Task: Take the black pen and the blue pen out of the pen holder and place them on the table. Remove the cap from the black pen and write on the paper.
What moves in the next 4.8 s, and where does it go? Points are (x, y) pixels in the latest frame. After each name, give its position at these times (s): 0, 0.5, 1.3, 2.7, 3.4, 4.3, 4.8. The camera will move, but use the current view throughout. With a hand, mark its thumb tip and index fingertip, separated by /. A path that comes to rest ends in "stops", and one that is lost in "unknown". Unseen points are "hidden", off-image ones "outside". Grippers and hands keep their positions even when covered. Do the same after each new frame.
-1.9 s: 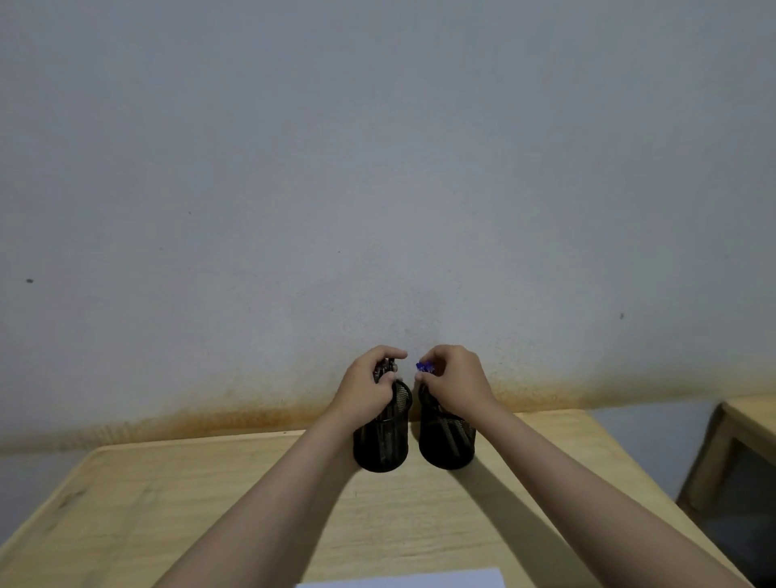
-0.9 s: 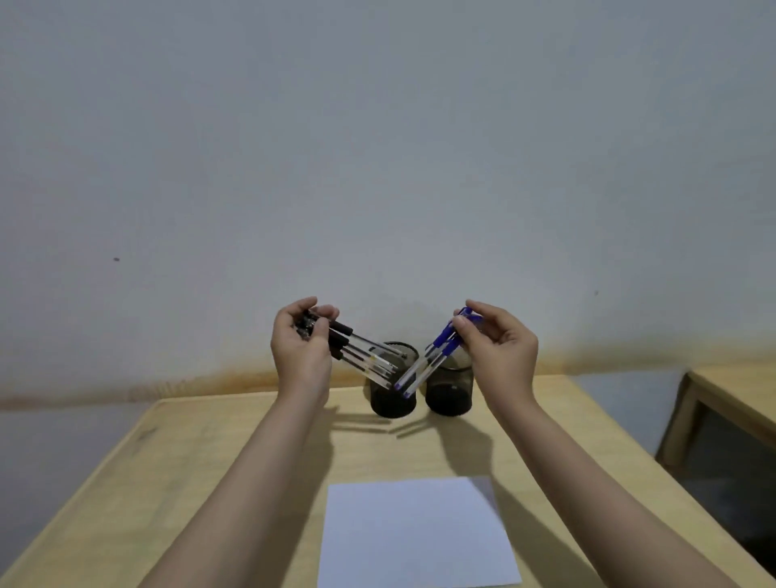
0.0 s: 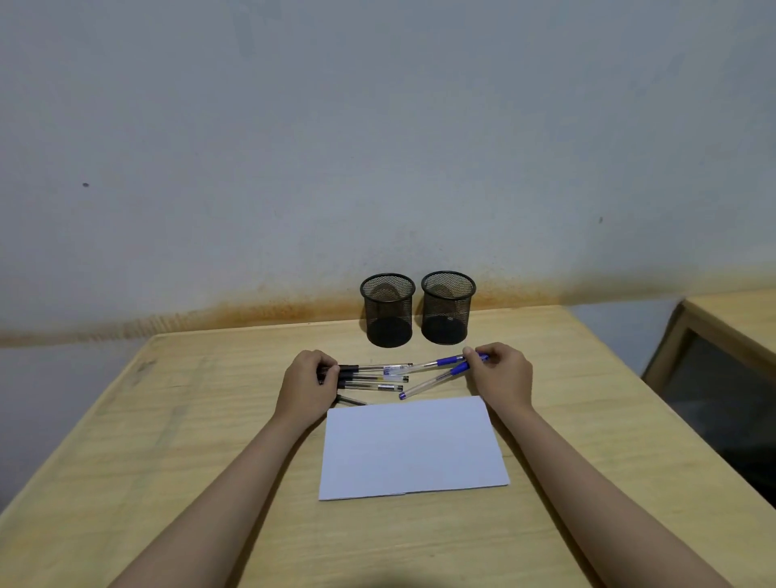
black pen: (358, 401) (356, 402) (348, 375) (423, 373) (400, 377) (371, 388) (371, 387)
clear pen cap with black clip: hidden hidden (307, 371) (254, 412) stops
left hand: (334, 367)/(336, 369) (331, 407)/(325, 386) (316, 416)/(289, 377) (248, 415)/(255, 401) (331, 457)/(339, 415) (330, 461)/(331, 421) (330, 461)/(331, 423)
right hand: (468, 347)/(477, 351) (430, 347)/(431, 340) (354, 375)/(350, 375) (383, 368)/(385, 380) (375, 370)/(375, 376) (341, 392)/(356, 399) (343, 397)/(353, 399)

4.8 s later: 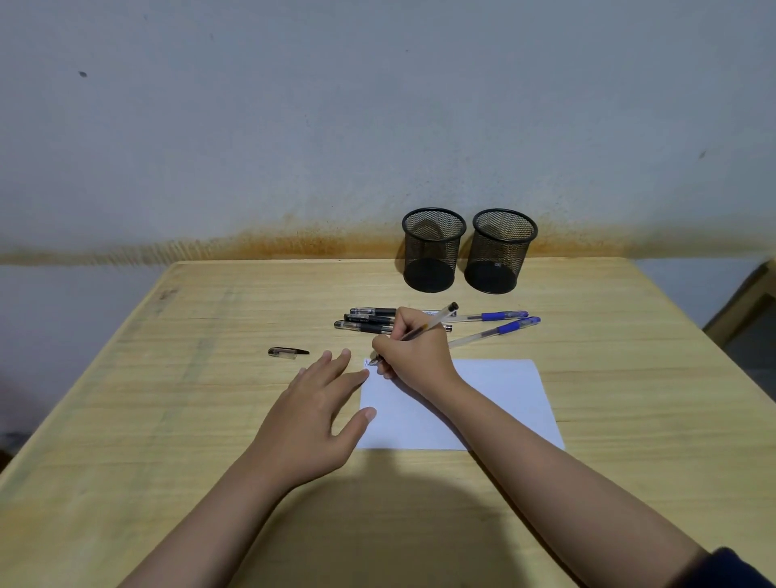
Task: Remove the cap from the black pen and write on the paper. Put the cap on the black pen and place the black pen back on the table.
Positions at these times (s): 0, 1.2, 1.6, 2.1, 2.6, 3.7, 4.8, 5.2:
black pen: (413, 335) (427, 329) (418, 330) (390, 343) (375, 356) (262, 409) (271, 411) (271, 411)
black pen: hidden hidden hidden hidden hidden (388, 331) (385, 325) (370, 315)
clear pen cap with black clip: (287, 352) hidden (291, 355) (321, 346) (321, 358) (282, 348) stops
clear pen cap with black clip: hidden hidden hidden hidden hidden hidden (351, 322) (329, 306)
left hand: (371, 410)/(369, 369) (344, 381)/(339, 349) (286, 361)/(289, 353) (312, 356)/(320, 347) (310, 362)/(324, 357) (233, 387)/(232, 348) (238, 384)/(231, 350) (246, 379)/(229, 338)
right hand: (381, 342)/(393, 345) (385, 323)/(406, 334) (377, 318)/(384, 327) (360, 342)/(358, 341) (343, 359)/(340, 355) (261, 380)/(277, 373) (379, 323)/(383, 328) (366, 313)/(368, 315)

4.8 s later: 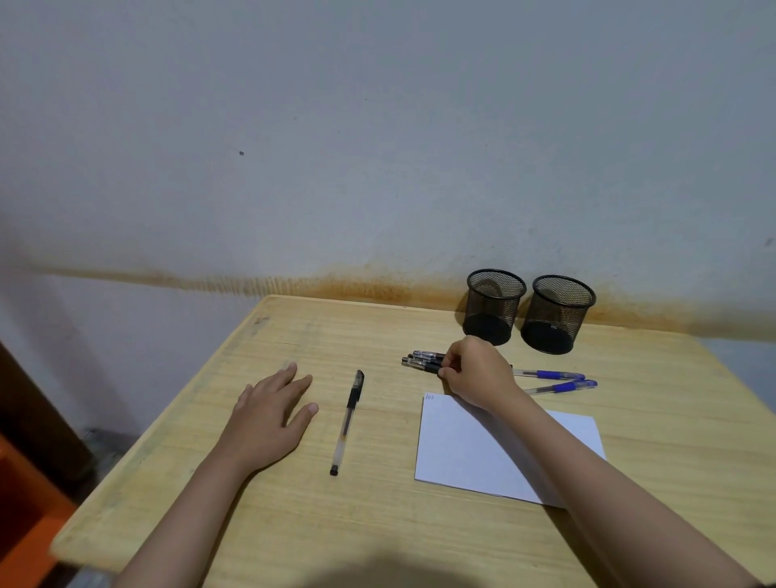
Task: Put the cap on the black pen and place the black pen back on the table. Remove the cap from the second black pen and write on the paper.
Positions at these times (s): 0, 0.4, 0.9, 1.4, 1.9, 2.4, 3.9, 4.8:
black pen: (446, 369) (438, 356) (461, 353) (479, 370) (458, 399) (440, 425) (506, 387) (482, 379)
clear pen cap with black clip: (413, 363) (400, 344) (414, 357) (417, 364) (396, 374) (387, 393) (320, 382) (320, 382)
left hand: (316, 402)/(311, 373) (325, 398)/(313, 362) (405, 365)/(406, 353) (420, 374)/(417, 356) (400, 389)/(393, 365) (388, 406)/(384, 384) (450, 443)/(440, 395) (452, 448)/(438, 396)
right hand: (440, 366)/(443, 372) (433, 355)/(434, 356) (454, 357)/(461, 356) (441, 368)/(453, 376) (412, 391)/(430, 396) (398, 410)/(412, 420) (465, 384)/(471, 390) (449, 387)/(462, 389)

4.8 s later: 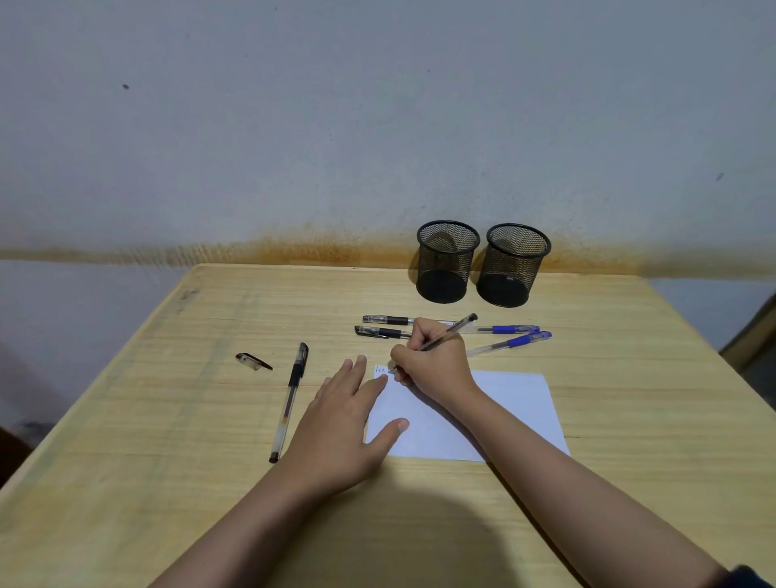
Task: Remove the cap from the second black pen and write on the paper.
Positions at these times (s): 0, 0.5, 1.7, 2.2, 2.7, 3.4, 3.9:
black pen: (433, 343) (436, 343) (456, 340) (428, 347) (458, 368) (425, 404) (340, 404)
clear pen cap with black clip: (252, 361) (252, 361) hidden (255, 363) (364, 346) (368, 329) (344, 338)
left hand: (401, 420)/(387, 364) (403, 417)/(387, 365) (295, 348)/(295, 336) (244, 366)/(251, 361) (352, 354)/(361, 342) (360, 327)/(375, 315) (283, 358)/(280, 322)
right hand: (400, 353)/(413, 355) (403, 350)/(418, 354) (409, 313)/(424, 338) (395, 336)/(392, 339) (406, 351)/(411, 349) (392, 371)/(385, 344) (341, 367)/(348, 348)

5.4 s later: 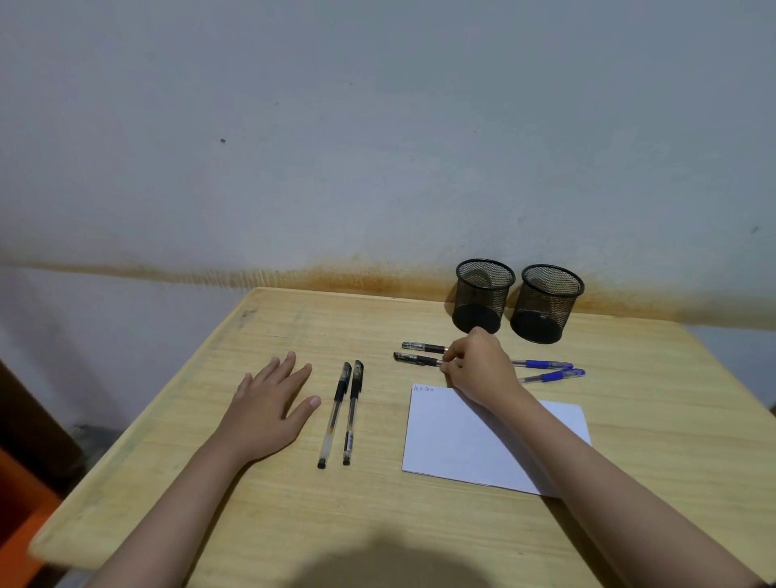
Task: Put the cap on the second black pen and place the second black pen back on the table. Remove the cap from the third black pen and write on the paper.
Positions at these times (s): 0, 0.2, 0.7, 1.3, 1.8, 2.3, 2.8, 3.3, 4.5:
black pen: (441, 363) (442, 351) (452, 374) (505, 361) (471, 385) (455, 406) (516, 399) (537, 384) (488, 371)
clear pen cap with black clip: (405, 356) (402, 341) (395, 357) (423, 355) (393, 364) (387, 372) (312, 351) (316, 376) (317, 375)
left hand: (316, 397)/(310, 359) (320, 393)/(303, 356) (396, 366)/(407, 345) (421, 363)/(435, 348) (402, 370)/(408, 359) (395, 370)/(399, 366) (310, 354)/(320, 347) (312, 372)/(321, 355) (440, 443)/(432, 388)
right hand: (441, 358)/(445, 357) (441, 353)/(441, 353) (445, 375)/(443, 376) (449, 356)/(448, 352) (411, 369)/(412, 369) (406, 381)/(404, 375) (441, 367)/(439, 371) (470, 364)/(474, 367) (452, 369)/(460, 378)

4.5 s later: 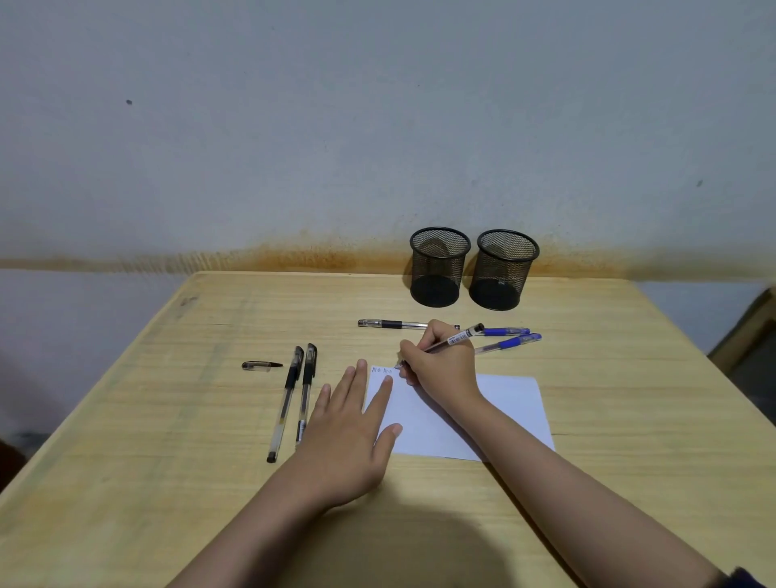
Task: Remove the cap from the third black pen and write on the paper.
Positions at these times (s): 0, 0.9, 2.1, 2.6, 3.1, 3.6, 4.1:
black pen: (441, 346) (442, 345) (452, 344) (451, 341) (432, 340) (424, 344) (416, 361)
clear pen cap with black clip: (261, 365) (261, 365) (261, 365) (261, 366) (262, 367) (336, 347) (347, 364)
left hand: (395, 424)/(389, 366) (394, 422)/(388, 368) (395, 423)/(389, 368) (296, 357)/(292, 329) (256, 370)/(264, 364) (328, 355)/(336, 343) (339, 363)/(356, 347)
right hand: (409, 345)/(418, 354) (410, 348)/(420, 356) (419, 345)/(428, 351) (418, 316)/(427, 343) (405, 337)/(402, 340) (391, 343)/(396, 343) (377, 365)/(384, 362)

